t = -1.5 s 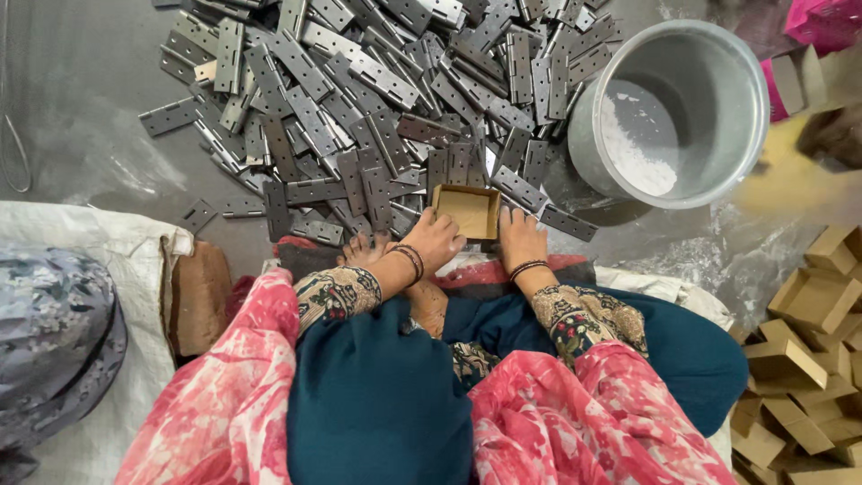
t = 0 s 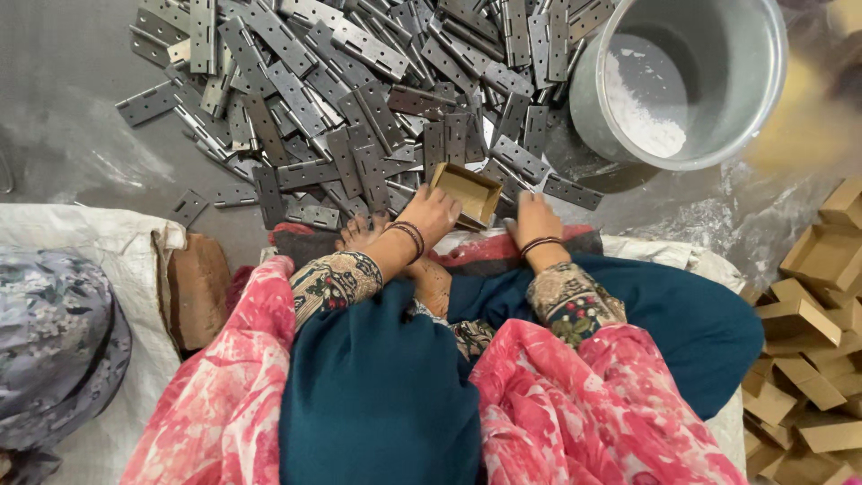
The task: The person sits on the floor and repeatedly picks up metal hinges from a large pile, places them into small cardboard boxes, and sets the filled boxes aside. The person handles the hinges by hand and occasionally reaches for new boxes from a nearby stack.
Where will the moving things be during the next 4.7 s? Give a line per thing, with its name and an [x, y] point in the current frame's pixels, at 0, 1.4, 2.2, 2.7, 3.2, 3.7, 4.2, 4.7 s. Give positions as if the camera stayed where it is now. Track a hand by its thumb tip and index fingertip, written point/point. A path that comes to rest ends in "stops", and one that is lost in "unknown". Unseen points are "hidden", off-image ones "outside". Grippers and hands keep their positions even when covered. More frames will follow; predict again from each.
metal hinge: [520, 159] [520, 159] [520, 159] [520, 159] [520, 159] [520, 159] [520, 159] [504, 170]
metal hinge: hidden hidden [518, 184] [514, 183] [539, 173] [472, 207] [468, 214] hidden
left hand: [440, 223]/[450, 208] [440, 219]/[446, 206] [435, 229]/[455, 200] [444, 215]/[450, 204] [443, 219]/[455, 202] [444, 213]/[469, 178] [444, 216]/[470, 176] [445, 217]/[453, 199]
right hand: [511, 218]/[524, 204] [511, 192]/[514, 175] [473, 208]/[471, 205] [505, 201]/[524, 174] [546, 189]/[556, 180] [481, 210]/[478, 198] [481, 211]/[476, 204] [509, 192]/[517, 167]

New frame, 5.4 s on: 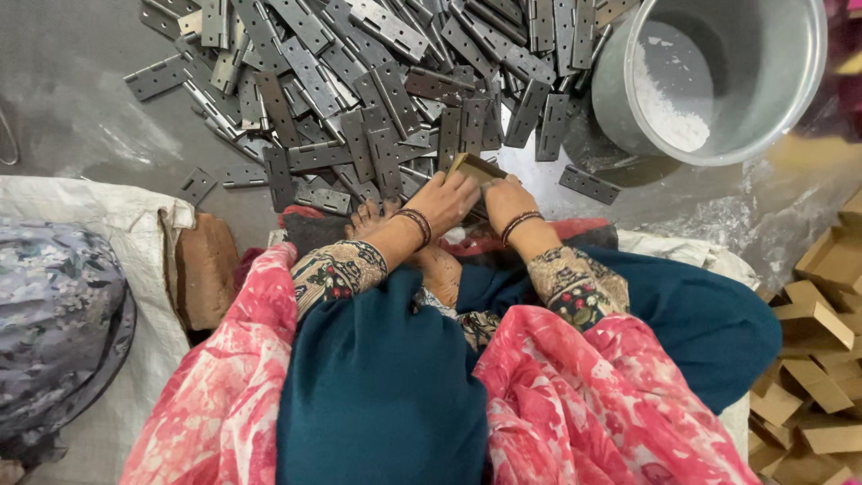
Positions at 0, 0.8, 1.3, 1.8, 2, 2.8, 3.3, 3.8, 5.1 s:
small brown cardboard box: [477, 183] [485, 190] stops
metal hinge: [589, 185] [553, 175] hidden hidden hidden hidden hidden hidden hidden
metal hinge: [552, 127] [552, 127] [552, 127] [559, 156] [554, 156] hidden hidden hidden hidden
metal hinge: [527, 113] [527, 113] [527, 113] [527, 113] [527, 113] [527, 126] [565, 166] [513, 164] hidden
left hand: [456, 214]/[472, 193] [461, 208]/[478, 182] [455, 207]/[472, 181] [458, 210]/[477, 180] [458, 211]/[472, 184] [460, 209]/[483, 177] [464, 206]/[483, 175] [462, 210]/[482, 177] [451, 216]/[476, 182]
right hand: [491, 203]/[487, 197] [548, 173]/[565, 177] [537, 160]/[536, 148] [555, 164]/[564, 162] [549, 171]/[551, 174] [530, 158]/[517, 134] [565, 182]/[579, 175] [528, 176]/[530, 162] [499, 166]/[517, 140]

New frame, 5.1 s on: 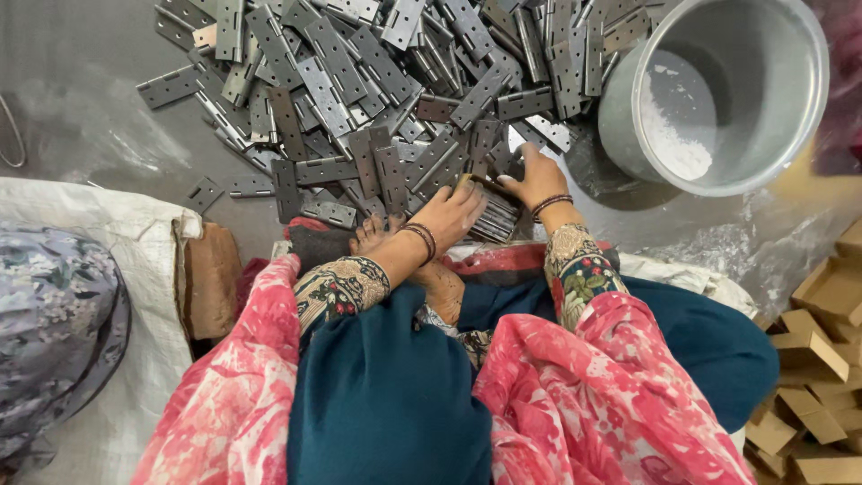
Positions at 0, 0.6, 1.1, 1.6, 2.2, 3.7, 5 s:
metal hinge: [504, 159] [562, 182] [527, 188] [490, 191] hidden hidden hidden
metal hinge: hidden hidden hidden hidden [525, 153] [528, 216] [493, 197]
left hand: [455, 229]/[481, 196] [463, 222]/[483, 196] [458, 229]/[477, 204] [459, 227]/[473, 203] [463, 225]/[480, 192] [462, 228]/[479, 200] [449, 230]/[485, 179]
right hand: [503, 181]/[522, 156] [562, 195]/[580, 177] [536, 203]/[546, 194] [498, 206]/[499, 196] [503, 163]/[516, 154] [537, 231]/[542, 220] [499, 211]/[496, 190]

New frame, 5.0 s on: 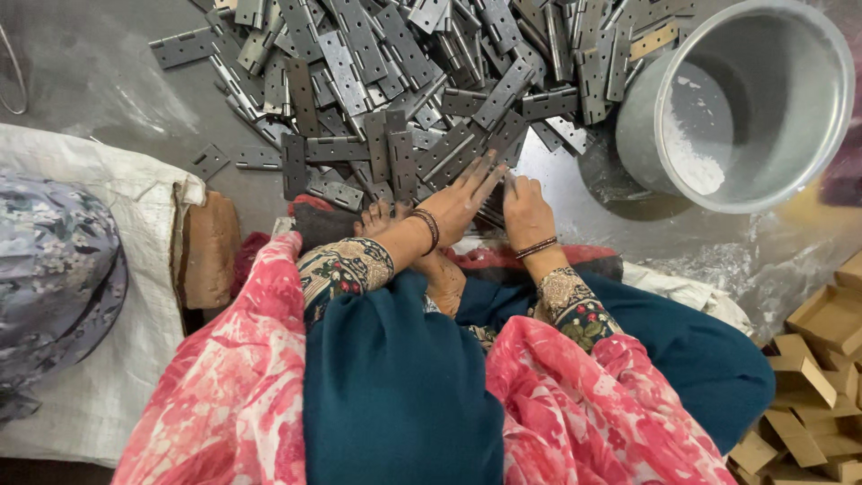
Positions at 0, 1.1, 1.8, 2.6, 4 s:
small brown cardboard box: [493, 199] [537, 206] [516, 171] [510, 192] [760, 241]
left hand: [458, 213]/[499, 164] [467, 204]/[488, 169] [471, 207]/[494, 175] [470, 196]/[495, 153] [472, 185]/[499, 145]
right hand: [509, 198]/[508, 176] [544, 188]/[572, 155] [632, 125]/[628, 120] [554, 171]/[561, 157] [680, 265]/[664, 204]

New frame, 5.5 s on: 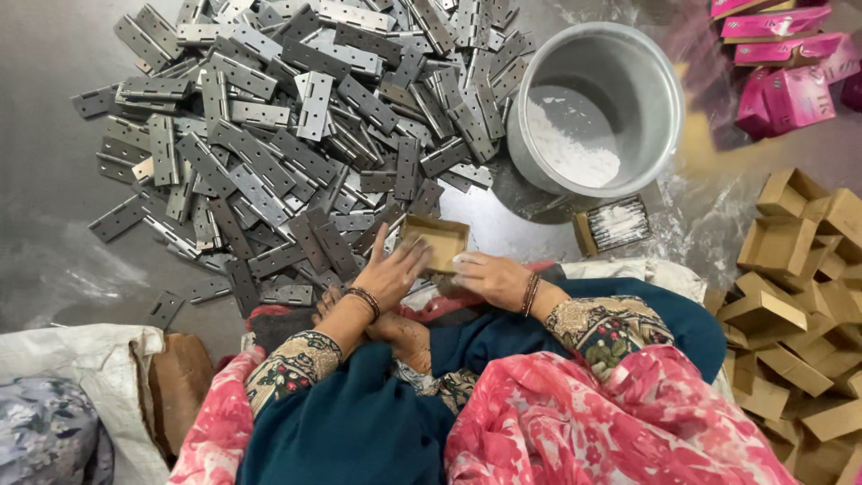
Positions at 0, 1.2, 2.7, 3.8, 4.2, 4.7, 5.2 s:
small brown cardboard box: [435, 244] [417, 232] [415, 245] [417, 252] [419, 251] [411, 250] [419, 254]
metal hinge: hidden hidden hidden hidden [444, 213] [426, 252] hidden
left hand: [410, 272]/[424, 255] [403, 268]/[414, 252] [403, 277]/[403, 273] [405, 276]/[404, 267] [401, 281]/[403, 272] [403, 277]/[404, 266] [400, 285]/[402, 273]
right hand: [475, 283]/[463, 275] [554, 238]/[552, 234] [472, 242]/[486, 235] [408, 188]/[398, 178] [438, 216]/[444, 210] [436, 250]/[431, 242] [442, 224]/[429, 209]

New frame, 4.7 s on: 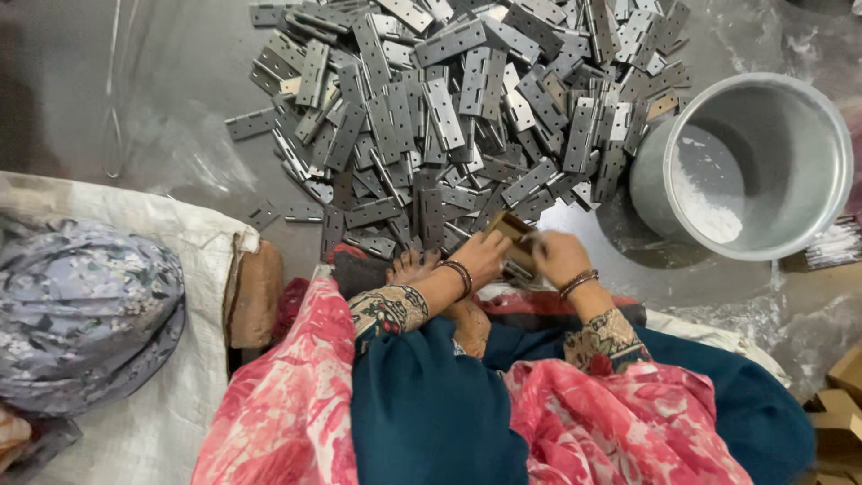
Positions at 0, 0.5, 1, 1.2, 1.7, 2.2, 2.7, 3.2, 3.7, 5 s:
metal hinge: hidden hidden [571, 239] [530, 244] hidden hidden hidden hidden hidden hidden
metal hinge: hidden hidden hidden hidden hidden hidden hidden [557, 228] [566, 234] [518, 248]
left hand: [496, 265]/[499, 254] [490, 271]/[495, 261] [490, 267]/[493, 258] [490, 270]/[494, 260] [500, 265]/[511, 249] [497, 268]/[513, 249] [497, 268]/[519, 251] [495, 266]/[513, 246] [497, 263]/[508, 242] [501, 261]/[519, 238]
right hand: [533, 248]/[530, 239] [552, 226]/[543, 207] [577, 258]/[577, 257] [546, 268]/[547, 263] [555, 232]/[541, 217] [556, 230]/[549, 212] [555, 231]/[563, 226] [567, 240]/[563, 222] [559, 249]/[560, 223] [531, 266]/[528, 258]

